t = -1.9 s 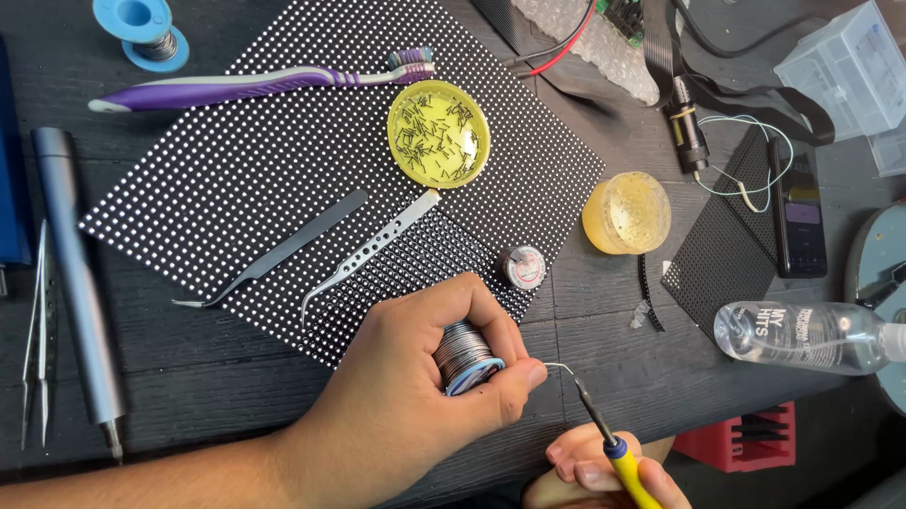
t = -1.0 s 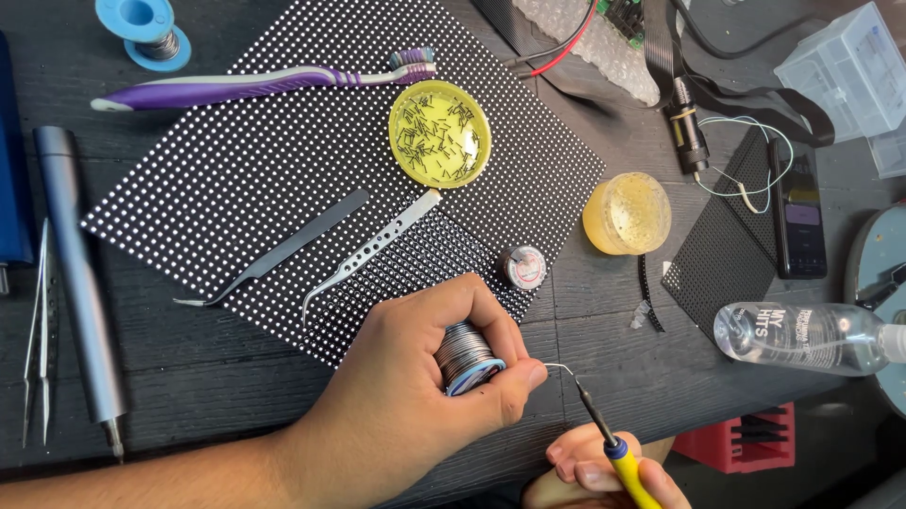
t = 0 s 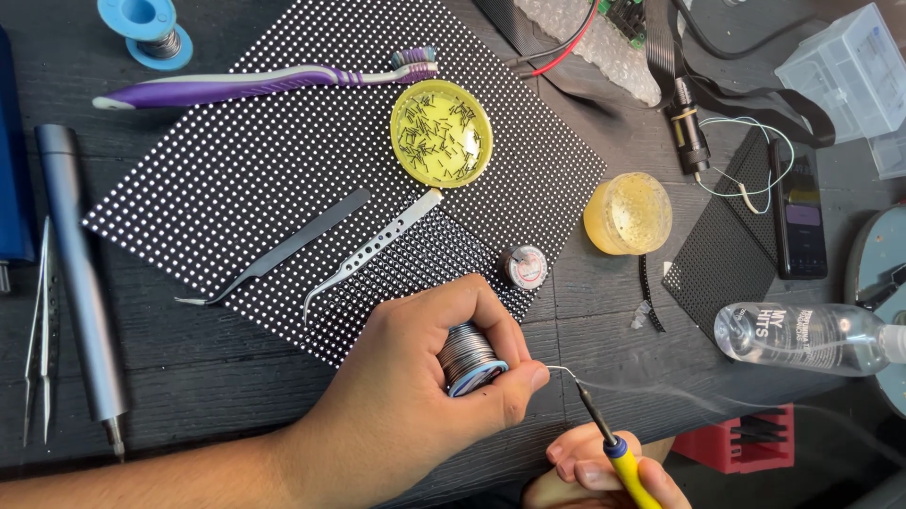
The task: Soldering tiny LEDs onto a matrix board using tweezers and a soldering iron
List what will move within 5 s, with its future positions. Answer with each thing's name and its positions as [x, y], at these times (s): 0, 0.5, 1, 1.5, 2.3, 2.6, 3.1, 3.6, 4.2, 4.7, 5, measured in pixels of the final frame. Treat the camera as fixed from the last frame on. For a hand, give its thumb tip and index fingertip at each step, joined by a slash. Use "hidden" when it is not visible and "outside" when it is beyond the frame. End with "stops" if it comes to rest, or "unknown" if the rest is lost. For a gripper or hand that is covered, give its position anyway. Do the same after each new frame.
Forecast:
blue spool of solder wire: [469, 361] [469, 360] [472, 344] [334, 143] [314, 157] stops
yellow and blue soldering iron: [630, 471] [631, 471] [631, 462] [659, 491] [637, 485] [587, 457] [538, 443] [548, 435] [536, 429] stops
black curved tweezers: [286, 249] [286, 249] [286, 249] [286, 249] [286, 249] [425, 333] [462, 330] [474, 336] [488, 361] [476, 370] [476, 373]
left hand: [546, 373]/[511, 370] [545, 372]/[510, 369] [552, 363]/[511, 361] [383, 197]/[388, 175] [337, 292]/[346, 246] [622, 368]/[650, 370] [549, 314]/[571, 302] [521, 300]/[555, 288] [523, 317]/[554, 301] [531, 311]/[559, 300] [535, 316]/[560, 304]
right hand: outside/[648, 471] outside/[650, 472] outside/[659, 477] outside outside outside [532, 501]/[507, 468] [544, 472]/[523, 467] [527, 475]/[508, 453] [526, 469]/[504, 460] [533, 462]/[504, 453]

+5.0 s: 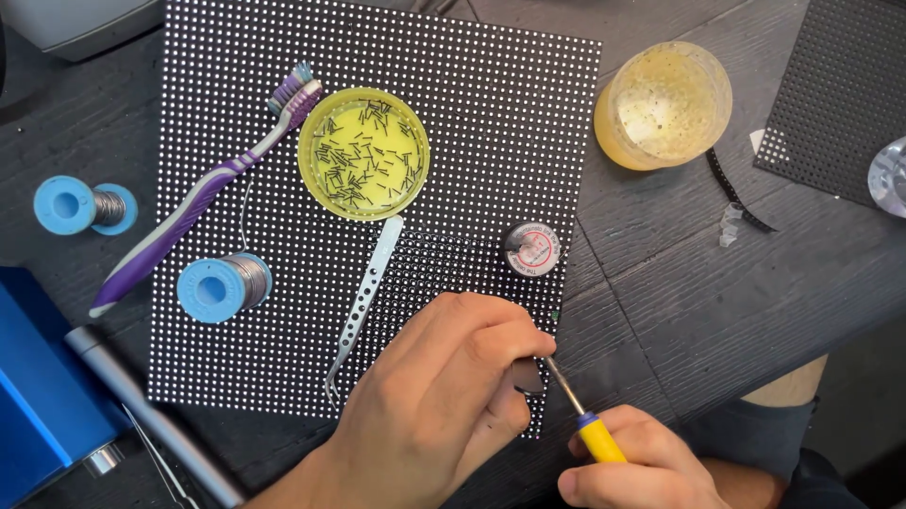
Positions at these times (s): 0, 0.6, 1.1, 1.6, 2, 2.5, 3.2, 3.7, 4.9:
black curved tweezers: [525, 382] [527, 377] [516, 380] [514, 377] [512, 374] [510, 372] [508, 370] stops
left hand: [518, 364]/[540, 346] [524, 365]/[546, 344] [521, 364]/[548, 342] [529, 365]/[556, 344] [522, 365]/[557, 345] [531, 369]/[563, 345] stops
right hand: [592, 502]/[567, 482] [584, 502]/[556, 484] [583, 503]/[549, 485] [586, 504]/[551, 485] [587, 504]/[552, 485] outside/[554, 487] stops

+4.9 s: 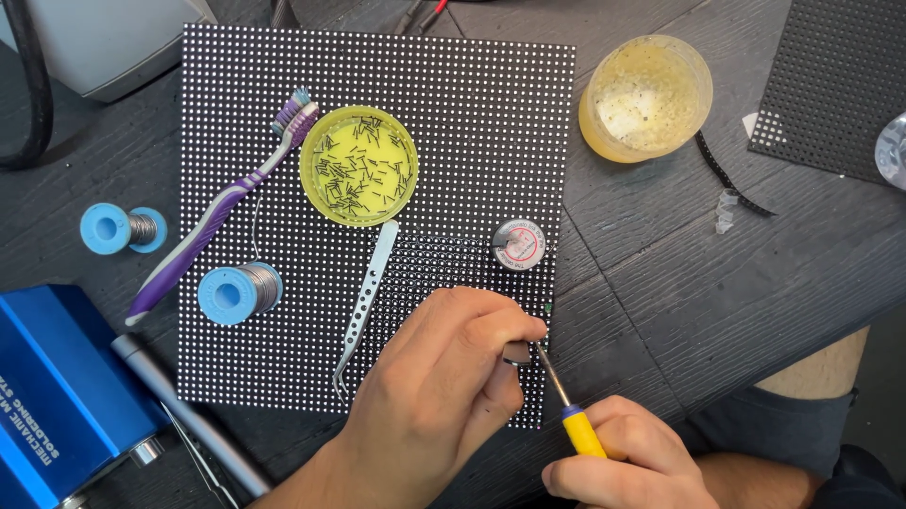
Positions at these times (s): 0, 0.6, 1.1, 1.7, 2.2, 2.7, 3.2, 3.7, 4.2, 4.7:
yellow and blue soldering iron: [583, 434] [583, 432] [584, 434] [584, 436] [585, 437] [583, 436] [584, 437] [584, 437] [584, 438] [620, 448]
right hand: [570, 486]/[546, 476] [570, 489]/[545, 472] [572, 484]/[548, 476] [571, 488]/[548, 478] [569, 486]/[546, 482] [574, 491]/[546, 478] [570, 493]/[547, 478] [571, 494]/[548, 478] [575, 497]/[546, 480] outside

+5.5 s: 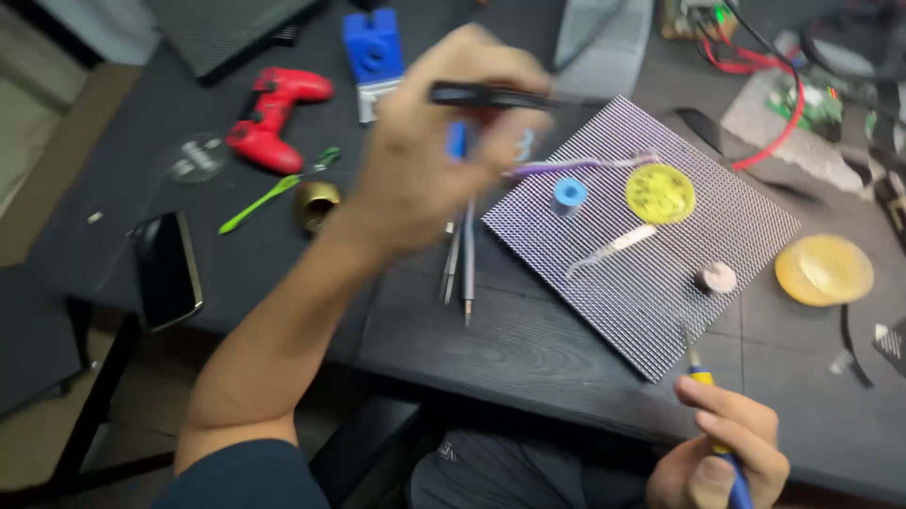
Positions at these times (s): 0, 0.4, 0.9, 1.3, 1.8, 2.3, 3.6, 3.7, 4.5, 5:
yellow and blue soldering iron: [706, 393] [363, 331] [266, 243] [282, 234] [568, 280] [435, 99] [483, 70] [502, 68] hidden hidden
black curved tweezers: [486, 96] [293, 134] [299, 148] [308, 146] [435, 328] hidden [422, 109] [444, 127] [681, 317] [667, 328]
left hand: [527, 116]/[537, 100] [311, 148]/[315, 142] [312, 162]/[319, 154] [320, 155]/[324, 150] [469, 352]/[469, 337] [381, 143]/[380, 146] [458, 76]/[455, 69] [513, 118]/[516, 114] [700, 342]/[701, 324] [692, 348]/[691, 337]
right hand: [720, 458]/[706, 424] [386, 347]/[365, 334] [260, 237]/[264, 244] [289, 248]/[280, 254] [526, 316]/[521, 290] [656, 376]/[664, 347] [706, 412]/[757, 322] [702, 408]/[756, 321] [835, 412]/[795, 460] [848, 414]/[813, 459]

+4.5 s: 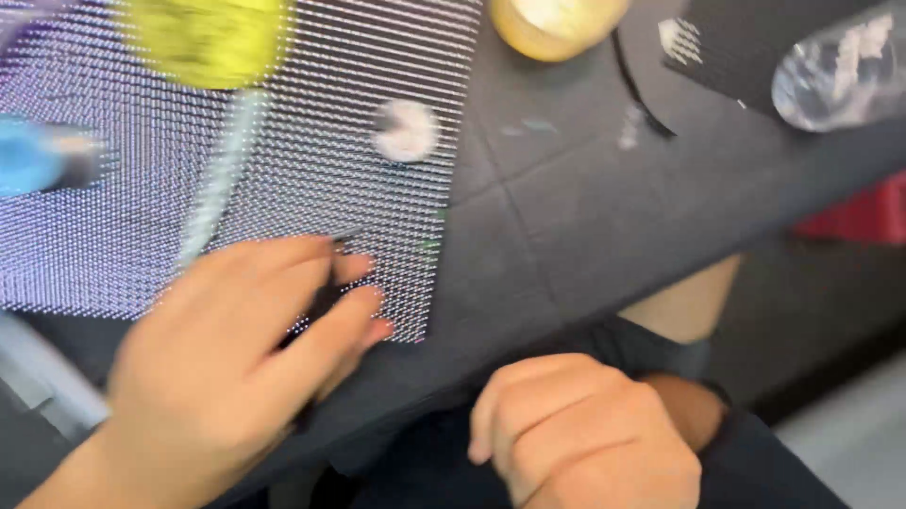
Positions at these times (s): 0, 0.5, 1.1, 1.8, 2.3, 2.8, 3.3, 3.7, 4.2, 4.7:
black curved tweezers: [320, 311] [307, 339] [310, 329] [233, 327] [202, 336] [307, 193] [301, 182] [313, 183] [312, 173] [298, 192]
left hand: [377, 326]/[363, 292] [394, 308]/[379, 298] [391, 323]/[376, 290] [243, 306]/[194, 222] [265, 333]/[233, 295] [330, 302]/[341, 239] [314, 309]/[334, 249] [325, 318]/[328, 262] [321, 334]/[321, 291] outside
right hand: outside [595, 445]/[586, 463] [587, 430]/[595, 417] [628, 201]/[616, 172] [640, 178]/[643, 156] unknown

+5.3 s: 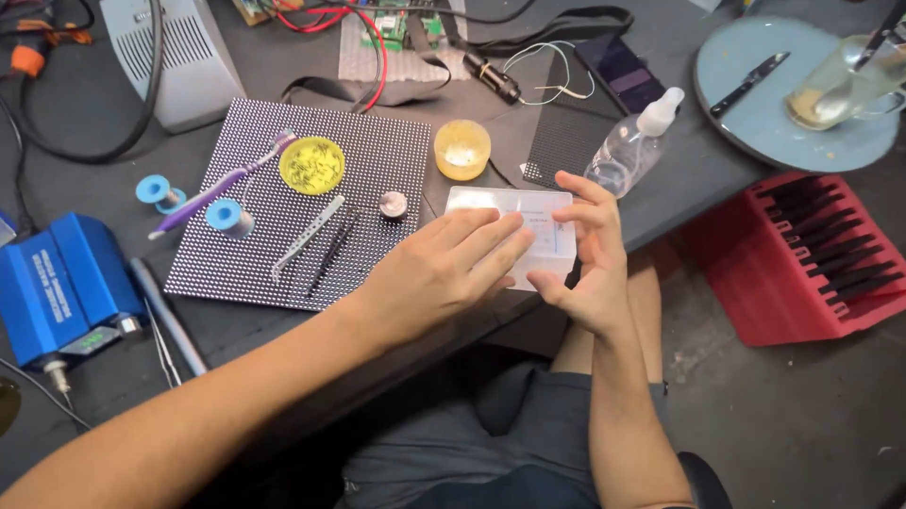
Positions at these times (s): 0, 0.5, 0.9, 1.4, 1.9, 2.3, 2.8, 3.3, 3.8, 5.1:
clear plastic hinged box: [512, 238] [538, 217] [531, 195] [518, 192] [522, 188] [521, 193] [521, 191] [524, 190] [520, 192] [527, 185]
left hand: [512, 274]/[523, 235] [534, 235]/[545, 205] [519, 155]/[529, 150] [466, 195]/[446, 196] [452, 220]/[451, 226] [451, 225]/[453, 230] [462, 219]/[459, 225] [452, 223]/[457, 227] [470, 221]/[467, 226] [483, 207]/[486, 198]
right hand: [530, 270]/[557, 215] [545, 269]/[596, 194] [522, 270]/[563, 191] [519, 267]/[567, 184] [520, 263]/[571, 184] [519, 262]/[567, 188] [524, 259]/[569, 186] [526, 258]/[572, 184] [523, 262]/[567, 186] [522, 253]/[570, 179]

